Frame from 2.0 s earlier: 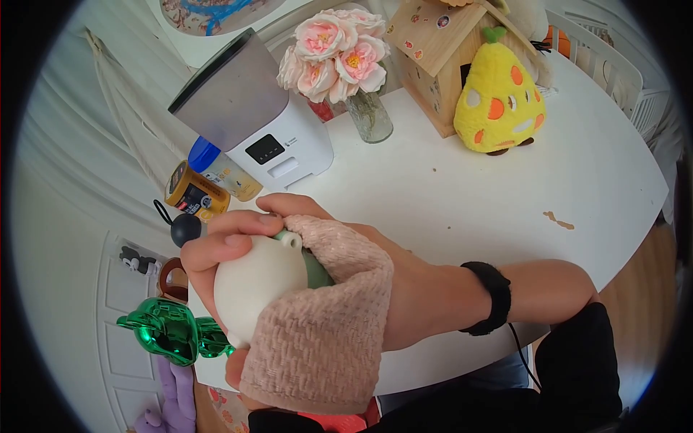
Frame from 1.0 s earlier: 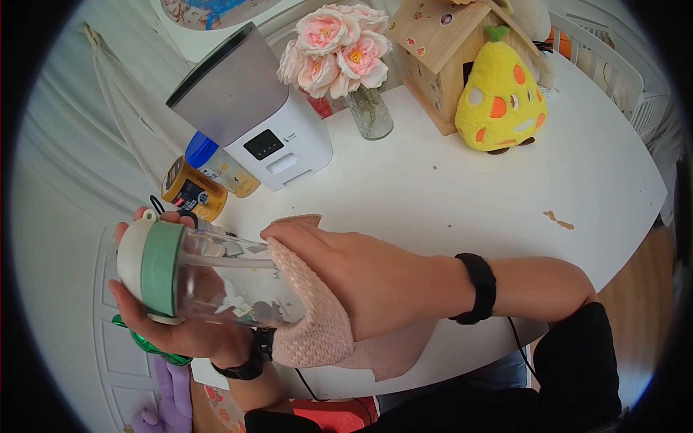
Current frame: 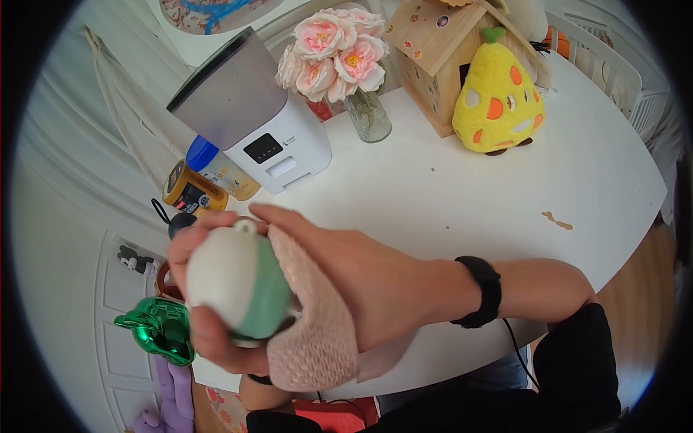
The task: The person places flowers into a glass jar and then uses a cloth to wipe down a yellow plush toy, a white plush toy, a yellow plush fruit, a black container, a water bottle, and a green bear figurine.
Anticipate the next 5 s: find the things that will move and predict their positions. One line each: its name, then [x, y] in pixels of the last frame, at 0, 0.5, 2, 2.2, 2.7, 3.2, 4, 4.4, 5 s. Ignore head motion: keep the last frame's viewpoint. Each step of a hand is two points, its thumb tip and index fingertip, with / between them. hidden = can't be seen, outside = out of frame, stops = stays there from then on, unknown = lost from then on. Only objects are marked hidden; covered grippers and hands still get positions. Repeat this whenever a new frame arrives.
clear water bottle with white and green lid: [260, 288] [242, 290] [263, 273] [227, 280] [263, 285] [227, 287] [221, 283] [252, 268] [241, 269]
pink cloth: [319, 325] [317, 327] [300, 306] [302, 317] [309, 322] [308, 325] [304, 321] [301, 309] [303, 311]
left hand: [176, 312]/[192, 223] [145, 314]/[168, 227] [204, 281]/[224, 203] [134, 284]/[159, 212] [201, 318]/[209, 216] [130, 307]/[150, 223] [126, 288]/[148, 219] [165, 267]/[193, 200] [152, 264]/[181, 202]
right hand: [319, 365]/[261, 201] [303, 370]/[257, 214] [290, 333]/[282, 188] [301, 348]/[268, 210] [295, 347]/[269, 205] [303, 359]/[256, 232] [298, 351]/[269, 248] [295, 339]/[268, 228] [296, 341]/[274, 243]

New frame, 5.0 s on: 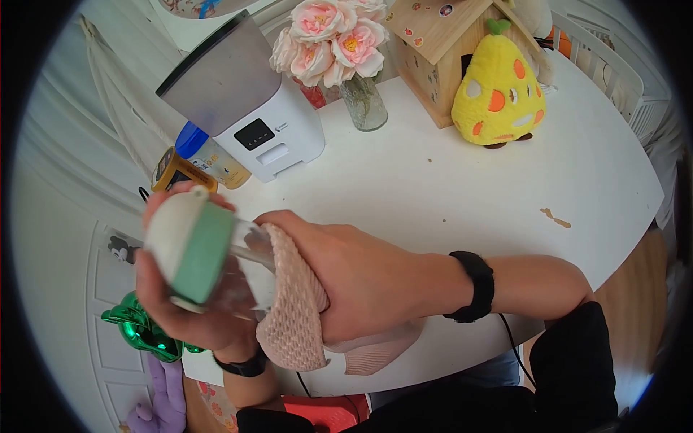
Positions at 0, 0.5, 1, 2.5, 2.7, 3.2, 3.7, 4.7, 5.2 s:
clear water bottle with white and green lid: [227, 263] [212, 252] [228, 286] [265, 221] [274, 227] [253, 246] [201, 261] [196, 197] [205, 200]
pink cloth: [295, 309] [292, 291] [354, 289] [327, 265] [330, 265] [320, 291] [345, 304] [376, 306] [376, 306]
left hand: [131, 259]/[164, 190] [114, 249]/[139, 197] [156, 379]/[108, 271] [230, 238]/[221, 185] [229, 267]/[243, 191] [246, 292]/[255, 206] [97, 274]/[118, 213] [197, 190]/[160, 180] [202, 202]/[177, 182]
right hand: [287, 342]/[263, 234] [285, 320]/[263, 219] [316, 182]/[285, 209] [288, 272]/[265, 192] [285, 268]/[261, 169] [266, 240]/[252, 205] [309, 310]/[276, 252] [343, 288]/[318, 247] [356, 299]/[324, 257]

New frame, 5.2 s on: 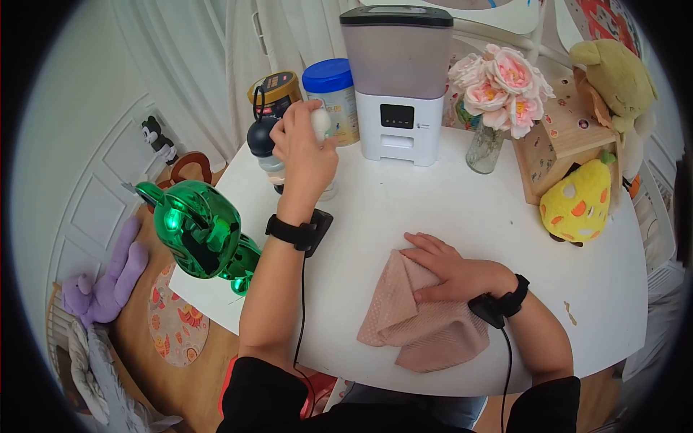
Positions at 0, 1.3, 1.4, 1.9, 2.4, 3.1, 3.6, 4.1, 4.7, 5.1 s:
clear water bottle with white and green lid: [324, 141] [314, 155] stops
pink cloth: [420, 316] [420, 316] [420, 316] [424, 315] [444, 326] [611, 303] [597, 293] [596, 295] [577, 301] [560, 306]
shiny green bear figurine: [206, 236] [206, 236] [206, 236] [206, 252] [352, 253] [446, 251] [436, 241] [467, 250] stops
left hand: [325, 142]/[315, 108] [219, 343]/[155, 337] [189, 295]/[121, 268] [231, 264]/[158, 224] [385, 290]/[289, 202] [467, 286]/[398, 206] [425, 292]/[415, 184] [472, 305]/[448, 190] [465, 307]/[448, 189] [458, 306]/[453, 195]
right hand: [417, 301]/[404, 253] [415, 301]/[402, 253] [415, 299]/[405, 254] [396, 364]/[405, 322] [517, 330]/[503, 324] [662, 298]/[656, 300] [651, 304]/[644, 309] [655, 300]/[646, 293] [620, 368]/[622, 332] [589, 370]/[594, 353]

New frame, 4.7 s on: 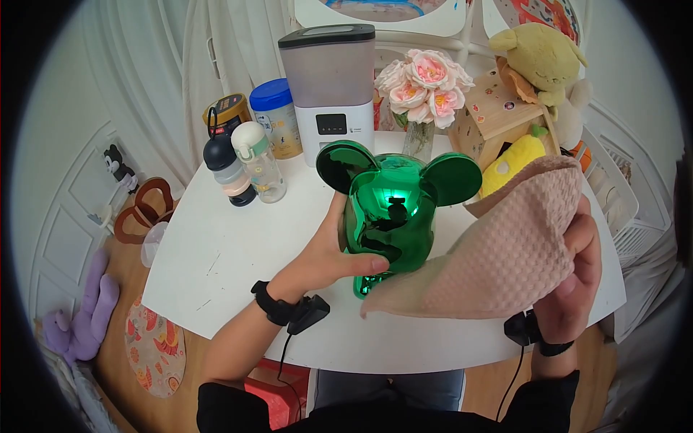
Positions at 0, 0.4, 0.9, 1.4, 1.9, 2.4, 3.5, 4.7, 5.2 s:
pink cloth: [509, 249] [492, 256] [400, 225] [422, 255] [424, 221] [418, 266] [384, 184] [411, 196] [380, 163]
shiny green bear figurine: [390, 220] [390, 219] [386, 181] [393, 205] [381, 194] [391, 203] [419, 135] [361, 138] [336, 272]
left hand: [390, 263]/[367, 172] [383, 263]/[373, 178] [388, 257]/[376, 203] [387, 247]/[358, 171] [382, 244]/[357, 174] [374, 240]/[354, 176] [414, 295]/[439, 216] [366, 249]/[339, 158] [354, 265]/[337, 161]
right hand: [565, 287]/[560, 259] [526, 295]/[529, 282] [384, 278]/[339, 249] [406, 315]/[408, 252] [399, 274]/[392, 213] [385, 323]/[381, 265] [351, 251]/[346, 194] [371, 258]/[382, 190] [430, 221]/[422, 162]

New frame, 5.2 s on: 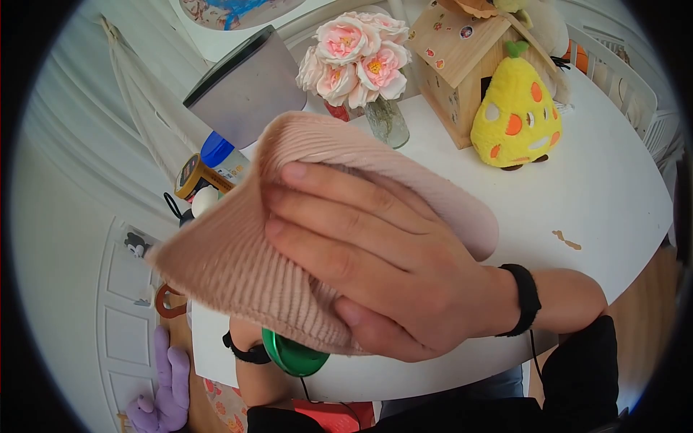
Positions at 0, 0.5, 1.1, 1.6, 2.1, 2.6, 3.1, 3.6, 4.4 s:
pink cloth: [281, 222] [325, 223] [330, 188] [339, 184] [320, 226] [397, 266] [351, 222] [364, 185] [376, 207]
shiny green bear figurine: [295, 349] [281, 336] [290, 286] [300, 288] [264, 339] [330, 274] [275, 333] [294, 256] [288, 213]
left hand: [317, 331]/[270, 212] [345, 318]/[290, 186] [345, 332]/[313, 208] [339, 308]/[305, 204] [349, 293]/[320, 207] [352, 320]/[320, 225] [345, 329]/[309, 218] [351, 323]/[310, 236] [334, 274]/[294, 212]
right hand: [342, 307]/[291, 233] [318, 322]/[292, 236] [327, 307]/[304, 247] [332, 268]/[313, 203] [320, 336]/[318, 275] [346, 190]/[341, 220] [338, 335]/[332, 295] [348, 246]/[346, 233] [347, 290]/[331, 250]

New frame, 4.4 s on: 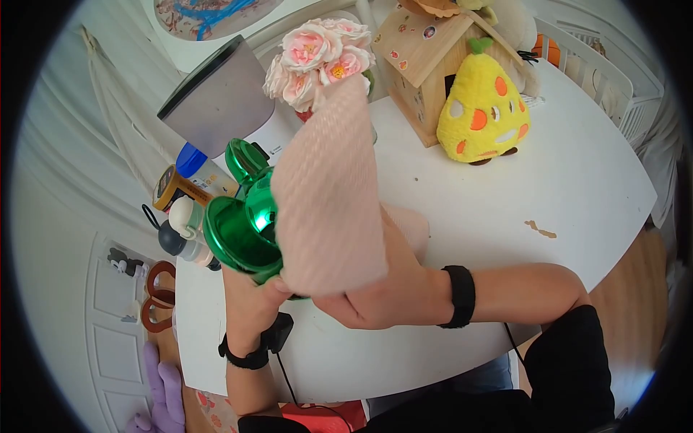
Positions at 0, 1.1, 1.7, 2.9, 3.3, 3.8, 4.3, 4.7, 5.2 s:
pink cloth: [334, 206] [289, 249] [338, 153] [343, 138] [301, 270] [382, 252] [344, 214] [312, 239] [362, 220]
shiny green bear figurine: [254, 216] [250, 156] [323, 251] [300, 252] [249, 202] [289, 289] [273, 237] [238, 232] [272, 220]
left hand: [298, 272]/[261, 216] [333, 313]/[282, 219] [313, 323]/[285, 211] [325, 322]/[272, 193] [330, 271]/[283, 201] [359, 299]/[286, 223] [351, 285]/[268, 204] [322, 253]/[253, 193] [303, 271]/[263, 218]
right hand: [312, 287]/[293, 249] [303, 315]/[272, 249] [332, 167]/[325, 208] [320, 202]/[307, 173] [316, 381]/[276, 340] [331, 304]/[292, 271] [333, 313]/[290, 254] [323, 309]/[288, 273] [335, 295]/[309, 251]

